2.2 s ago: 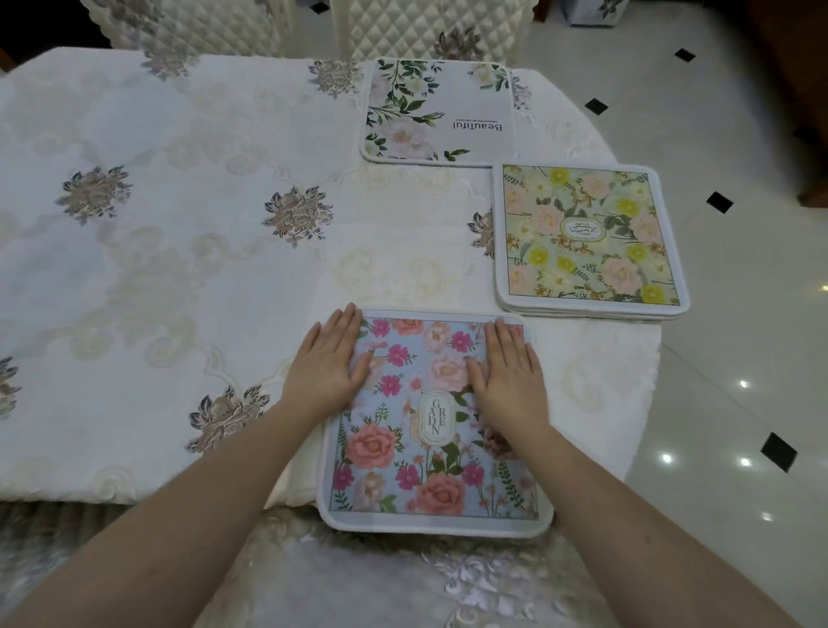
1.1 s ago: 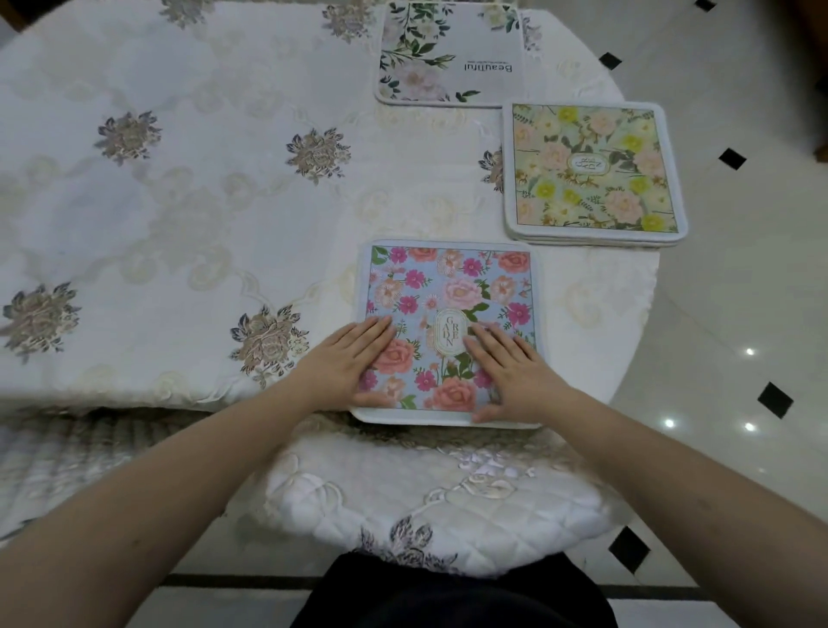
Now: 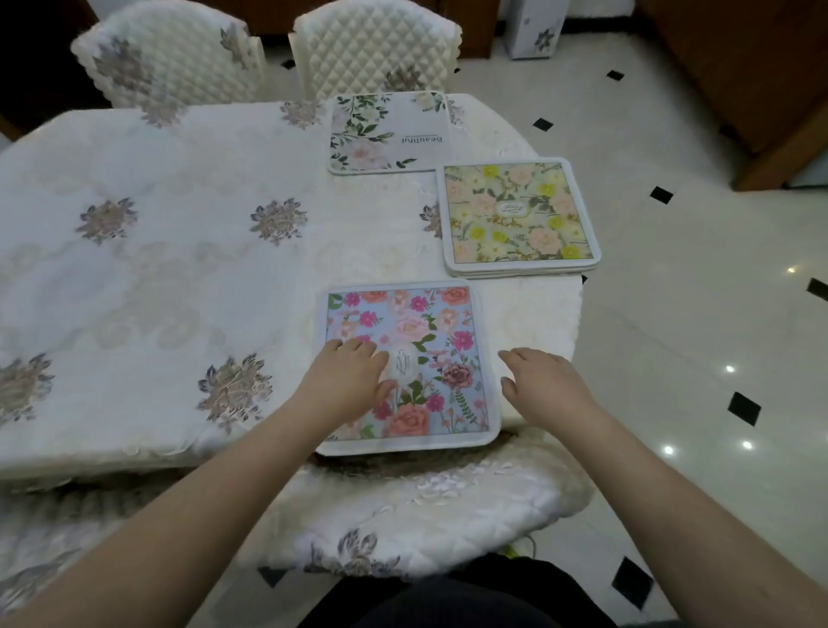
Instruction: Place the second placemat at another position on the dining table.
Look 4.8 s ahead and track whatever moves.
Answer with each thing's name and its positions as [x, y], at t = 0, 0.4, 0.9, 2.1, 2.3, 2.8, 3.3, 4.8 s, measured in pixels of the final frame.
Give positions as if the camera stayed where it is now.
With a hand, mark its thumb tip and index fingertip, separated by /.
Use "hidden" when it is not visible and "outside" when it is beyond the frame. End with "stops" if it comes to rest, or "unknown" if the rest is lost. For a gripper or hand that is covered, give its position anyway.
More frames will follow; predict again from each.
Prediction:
left hand: [392, 377]/[385, 349] [567, 348]/[546, 307] [698, 332]/[669, 288] [674, 216]/[649, 193] [689, 199]/[660, 179] [621, 178]/[589, 162] [555, 195]/[522, 189] [531, 246]/[502, 256]
right hand: [504, 373]/[502, 349] [633, 359]/[624, 333] [745, 361]/[739, 327] [729, 215]/[717, 185] [737, 197]/[720, 170] [653, 165]/[631, 143] [564, 166]/[539, 151] [519, 191]/[487, 179]

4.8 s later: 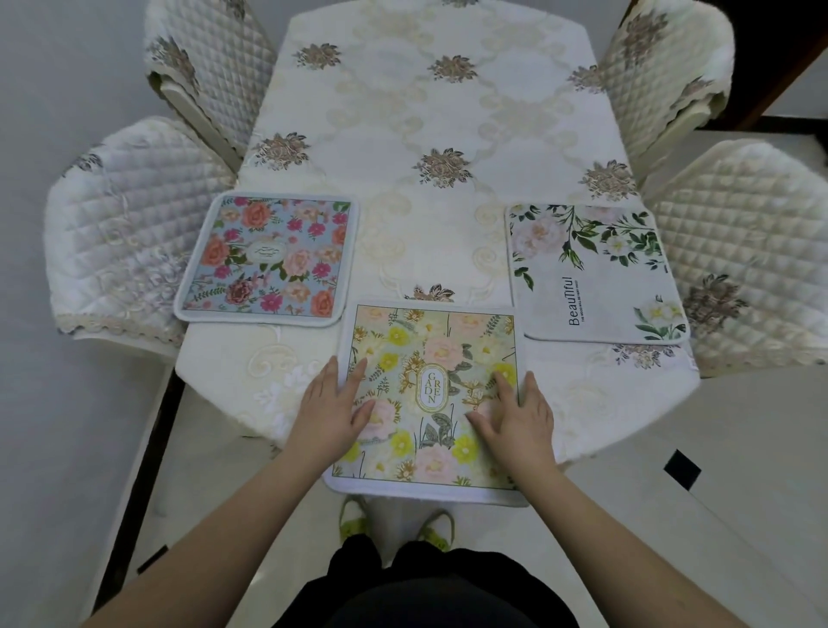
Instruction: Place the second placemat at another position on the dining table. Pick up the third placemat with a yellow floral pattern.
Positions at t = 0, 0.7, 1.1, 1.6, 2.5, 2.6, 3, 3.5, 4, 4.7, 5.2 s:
yellow-green floral placemat: [432, 388] [430, 391] [419, 370] [300, 370] outside outside outside outside outside outside [30, 108]
left hand: [371, 400]/[359, 358] [354, 385]/[352, 369] [325, 372]/[320, 346] [181, 420]/[137, 369] outside outside outside outside outside outside outside
right hand: [469, 410]/[499, 374] [504, 402]/[526, 362] [507, 384]/[527, 337] [415, 354]/[426, 296] outside outside outside outside outside [23, 187]/[37, 134] [104, 138]/[115, 87]

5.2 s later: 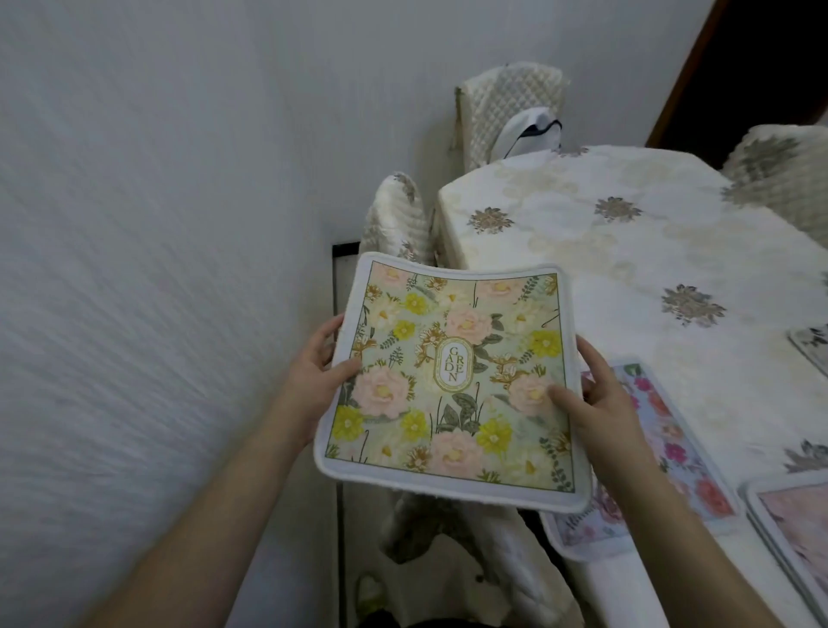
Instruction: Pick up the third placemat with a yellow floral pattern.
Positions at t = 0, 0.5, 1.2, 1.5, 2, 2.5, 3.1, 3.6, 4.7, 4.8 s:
yellow-green floral placemat: [453, 366] [517, 316] [597, 336] [600, 323] [574, 303] [549, 279] [511, 225] [518, 234] [522, 251] [522, 251]
left hand: [363, 362]/[351, 319] [454, 282]/[461, 249] [538, 283]/[555, 255] [549, 274]/[569, 247] [545, 256]/[570, 234] [521, 238]/[542, 216] [498, 197]/[515, 180] [502, 206]/[517, 200] [541, 232]/[557, 231] [545, 236]/[562, 233]
right hand: [549, 385]/[568, 332] [591, 360]/[628, 324] [663, 406]/[720, 383] [654, 390]/[710, 376] [600, 369]/[657, 369] [576, 333]/[624, 327] [521, 264]/[553, 257] [530, 264]/[558, 265] [555, 238]/[575, 234] [555, 241]/[576, 239]

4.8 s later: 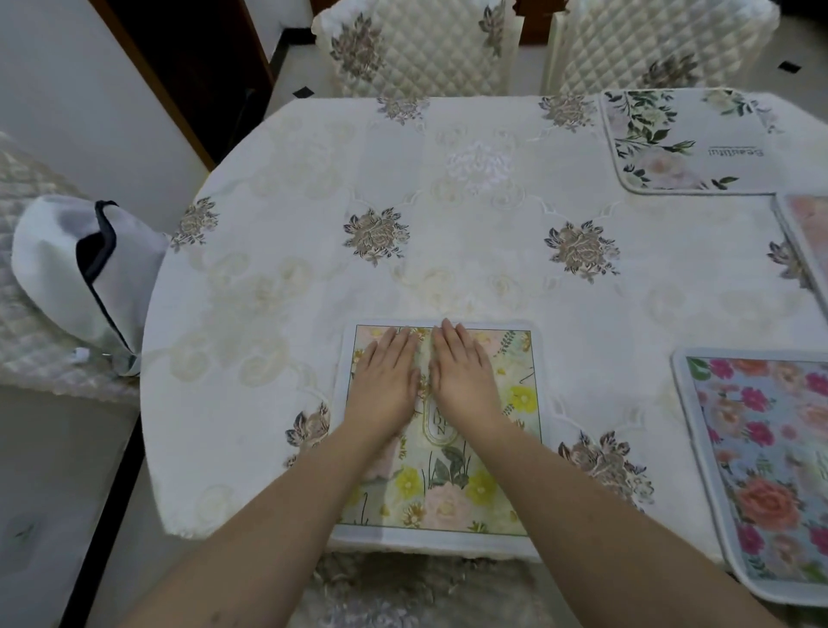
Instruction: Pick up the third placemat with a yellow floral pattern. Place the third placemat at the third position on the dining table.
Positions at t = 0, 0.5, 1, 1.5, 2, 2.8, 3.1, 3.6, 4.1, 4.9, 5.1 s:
left hand: [414, 364]/[410, 332] [384, 366]/[373, 324] [416, 391]/[410, 353] [383, 437]/[377, 389] [426, 475]/[430, 427] [358, 502]/[355, 435] [382, 506]/[378, 452] [600, 551]/[594, 468] outside outside outside
right hand: [436, 355]/[439, 322] [481, 357]/[503, 322] [437, 386]/[449, 349] [506, 432]/[528, 391] [435, 476]/[450, 432] [520, 511]/[531, 464] [529, 539]/[540, 498] [704, 588]/[719, 512] outside outside outside

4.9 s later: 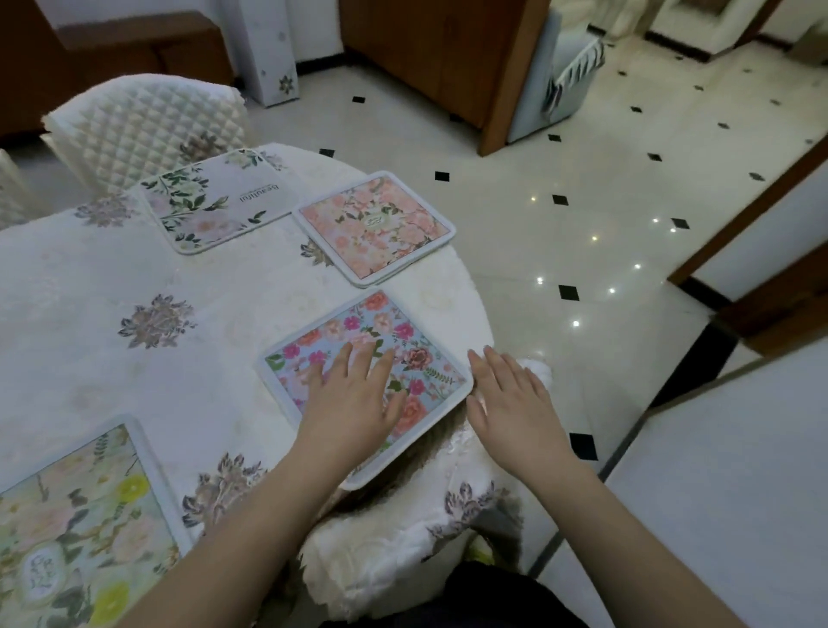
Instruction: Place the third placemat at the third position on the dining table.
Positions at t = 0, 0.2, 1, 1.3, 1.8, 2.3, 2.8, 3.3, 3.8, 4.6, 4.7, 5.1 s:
left hand: [403, 387]/[389, 344] [453, 366]/[433, 329] [525, 304]/[503, 275] [539, 279]/[512, 258] [577, 230]/[550, 213] [538, 199]/[510, 187] [476, 165]/[450, 158] [437, 139]/[410, 133] [411, 151]/[381, 155] [391, 219]/[366, 230] [394, 220]/[370, 228] [398, 226]/[377, 234]
right hand: [472, 393]/[474, 347] [515, 370]/[518, 330] [568, 302]/[562, 273] [581, 273]/[576, 246] [613, 229]/[600, 208] [582, 185]/[567, 168] [512, 152]/[497, 136] [462, 124]/[445, 114] [417, 127]/[395, 122] [369, 188]/[343, 191] [369, 196]/[344, 200] [376, 199]/[346, 205]

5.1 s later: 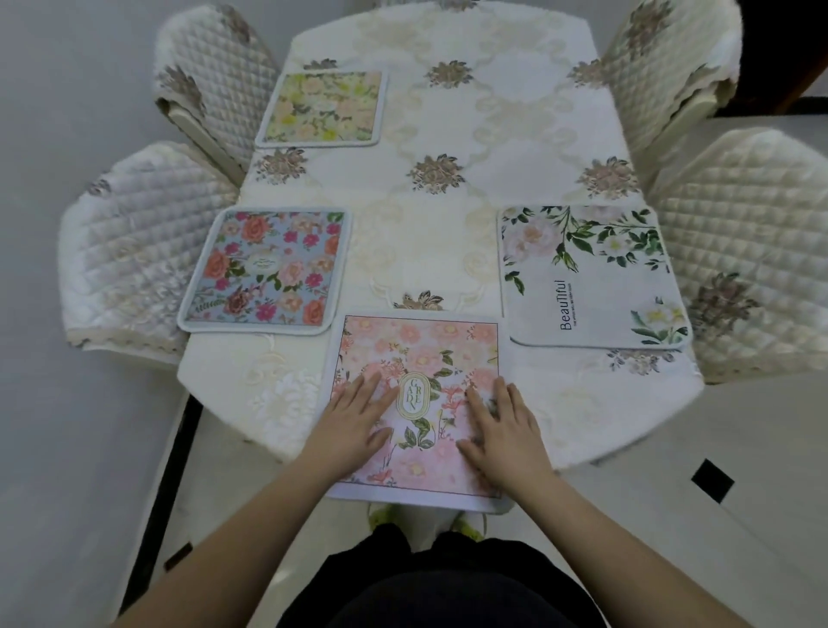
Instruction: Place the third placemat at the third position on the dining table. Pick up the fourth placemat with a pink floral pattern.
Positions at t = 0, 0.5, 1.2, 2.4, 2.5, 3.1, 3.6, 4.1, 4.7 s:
pink floral placemat: [414, 396] [414, 396] [403, 405] outside outside outside outside outside outside
left hand: [390, 423]/[393, 382] [375, 422]/[354, 382] [334, 409]/[321, 356] [675, 505]/[727, 451] [758, 543]/[814, 477] outside outside outside outside
right hand: [459, 436]/[473, 384] [464, 436]/[481, 391] [495, 415]/[484, 397] outside outside outside outside outside outside

